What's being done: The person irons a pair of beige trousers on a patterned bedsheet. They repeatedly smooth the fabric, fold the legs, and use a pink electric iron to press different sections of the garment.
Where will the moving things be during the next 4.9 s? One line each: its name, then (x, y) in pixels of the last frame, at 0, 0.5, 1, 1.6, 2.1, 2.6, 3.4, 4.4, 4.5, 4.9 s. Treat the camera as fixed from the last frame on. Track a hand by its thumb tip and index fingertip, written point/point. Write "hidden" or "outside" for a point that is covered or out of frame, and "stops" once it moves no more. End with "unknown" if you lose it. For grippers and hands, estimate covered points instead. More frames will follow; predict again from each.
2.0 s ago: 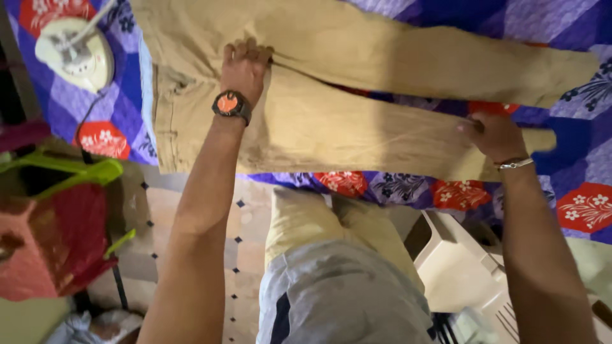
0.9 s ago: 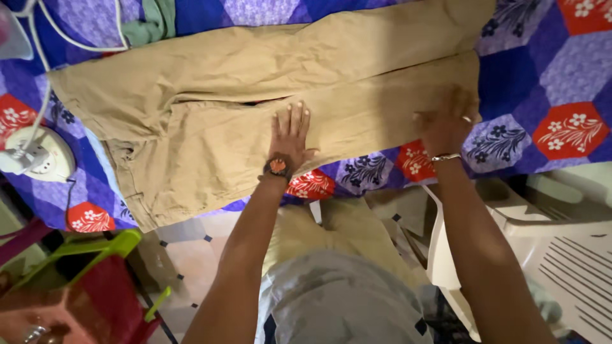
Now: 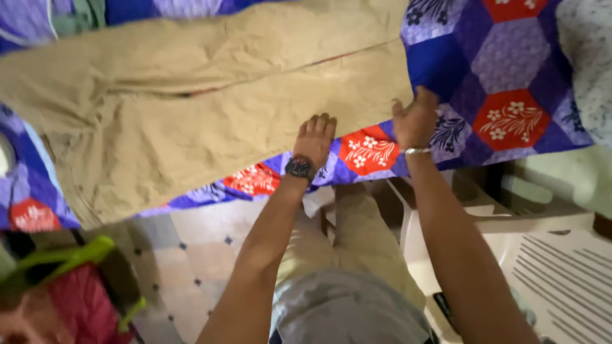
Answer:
beige trousers: (201, 100) (189, 96) (189, 107) (227, 108) (239, 105) (253, 108) (241, 104) (241, 99) (247, 96) (250, 97)
left hand: (328, 136)/(333, 117) (310, 131)/(314, 113) (312, 138)/(314, 123) (269, 158)/(267, 145) (220, 169)/(205, 159) (157, 189)/(150, 193) (123, 143)/(99, 146) (237, 53)/(224, 32) (241, 34)/(229, 3) (244, 67)/(244, 54)
right hand: (397, 101)/(414, 91) (398, 99)/(399, 96) (396, 100)/(401, 102) (311, 149)/(302, 124) (267, 173)/(261, 159) (276, 174)/(274, 172) (355, 92)/(362, 88) (301, 31)/(296, 12) (299, 21)/(293, 3) (310, 63)/(315, 50)

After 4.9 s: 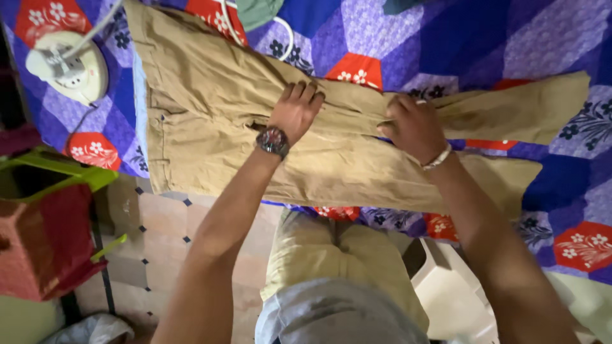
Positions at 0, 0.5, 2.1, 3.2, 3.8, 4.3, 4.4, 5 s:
beige trousers: (311, 134) (317, 132) (313, 129) (295, 129) (295, 129) (295, 129) (295, 129) (298, 119)
green cloth: (258, 11) (258, 11) outside outside hidden hidden hidden hidden
white iron power cord: (229, 24) (229, 24) (229, 24) (229, 24) (215, 4) (65, 25) outside outside
left hand: (316, 105)/(320, 92) (322, 88)/(332, 72) (288, 17)/(276, 13) outside (213, 11)/(212, 15) outside (233, 20)/(228, 2) (169, 7)/(169, 5)
right hand: (382, 122)/(393, 113) (535, 75)/(554, 64) (521, 33)/(551, 12) outside (275, 27)/(290, 31) outside outside (546, 61)/(588, 43)

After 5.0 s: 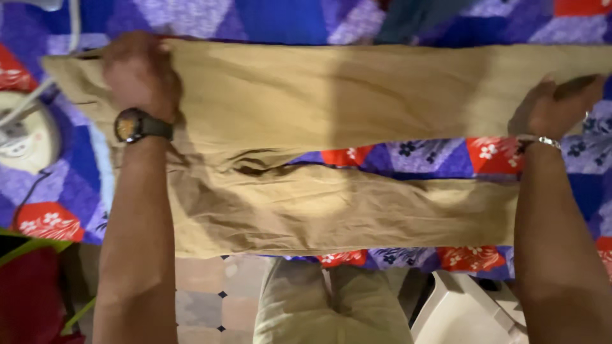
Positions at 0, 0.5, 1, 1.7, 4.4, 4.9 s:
beige trousers: (296, 153) (283, 144) (294, 141) (293, 149) hidden (285, 140)
left hand: (160, 55)/(160, 53) (387, 143)/(401, 106) (395, 121)/(426, 105) (419, 155)/(433, 117) unknown
right hand: (551, 89)/(593, 71) (557, 108)/(567, 106) (572, 122)/(574, 122) (566, 115)/(567, 116) unknown

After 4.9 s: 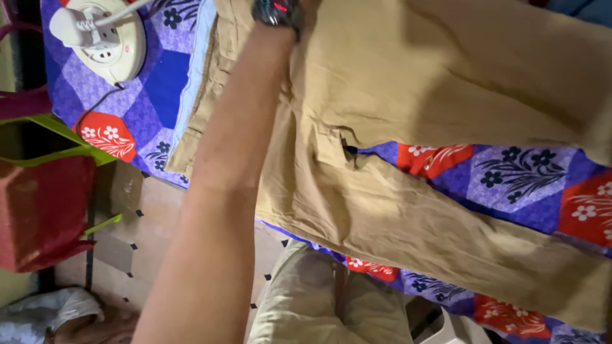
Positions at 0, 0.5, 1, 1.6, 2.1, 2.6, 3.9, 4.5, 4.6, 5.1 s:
beige trousers: (363, 129) (399, 144) (394, 153) (380, 170) (371, 169) (394, 177) (490, 168) stops
right hand: (580, 145)/(589, 142) (434, 173)/(449, 160) (503, 232)/(518, 231) (582, 249)/(595, 258) (585, 288)/(607, 284) outside (403, 262)/(410, 234) (366, 217)/(373, 198) (360, 195)/(368, 174) outside

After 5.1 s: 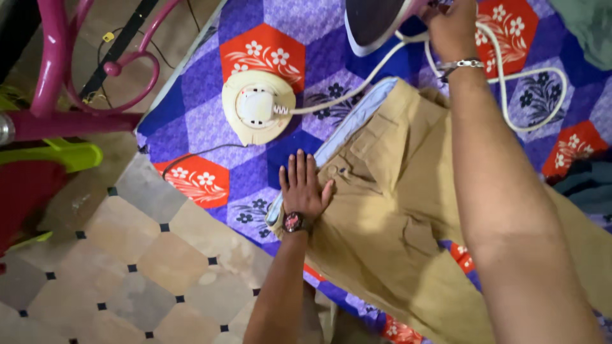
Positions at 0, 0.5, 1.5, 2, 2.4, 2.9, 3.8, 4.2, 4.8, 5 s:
pink electric iron: (387, 19) (414, 31) (449, 281) (433, 241) (405, 203) (434, 253) (424, 217) (412, 211) (460, 293) (452, 280)
white iron power cord: (502, 86) (441, 81) (498, 186) (486, 187) (479, 168) (503, 178) (563, 168) stops
left hand: (330, 181)/(307, 156) (327, 180)/(303, 156) (307, 185)/(303, 176) (363, 195)/(342, 181) (358, 196)/(338, 177) (355, 196)/(335, 175) (354, 196)/(334, 177) (354, 196)/(333, 178) (356, 203)/(335, 183) (356, 203)/(335, 184)
right hand: (422, 9)/outside (454, 31)/(454, 13) (445, 282)/(461, 262) (427, 232)/(443, 218) (398, 192)/(408, 171) (432, 249)/(439, 225) (420, 213)/(435, 198) (407, 207)/(419, 189) (459, 290)/(470, 268) (450, 277)/(462, 255)

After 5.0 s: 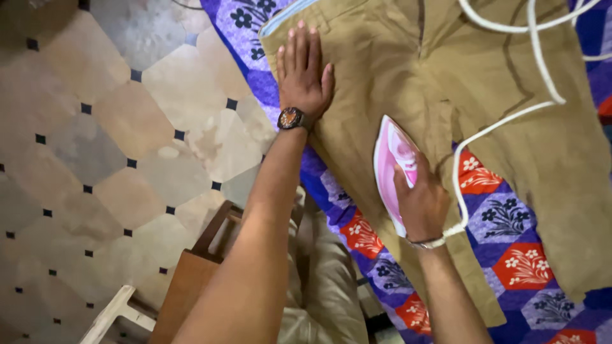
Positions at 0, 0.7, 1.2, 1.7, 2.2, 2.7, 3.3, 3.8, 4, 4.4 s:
pink electric iron: (397, 172) (379, 80) (389, 183) (402, 197) (379, 126) (414, 175) (399, 81) (400, 159) (407, 173) (380, 81)
white iron power cord: (555, 100) (601, 62) (545, 8) (553, 22) (539, 80) (592, 60) (589, 46) (578, 28) (587, 34) (566, 10)
left hand: (328, 65)/(312, 28) (324, 63)/(304, 28) (316, 197)/(302, 160) (297, 211)/(280, 174) (286, 127)/(291, 91) (319, 29)/(308, 19) (317, 44)/(315, 35) (319, 93)/(316, 60) (323, 106)/(322, 58) (319, 100)/(314, 42)
right hand: (396, 169)/(417, 150) (374, 68)/(397, 54) (384, 177)/(401, 160) (398, 187)/(420, 166) (377, 120)/(403, 93) (405, 185)/(428, 153) (399, 90)/(432, 59) (394, 170)/(423, 141) (401, 177)/(433, 156) (377, 82)/(412, 62)

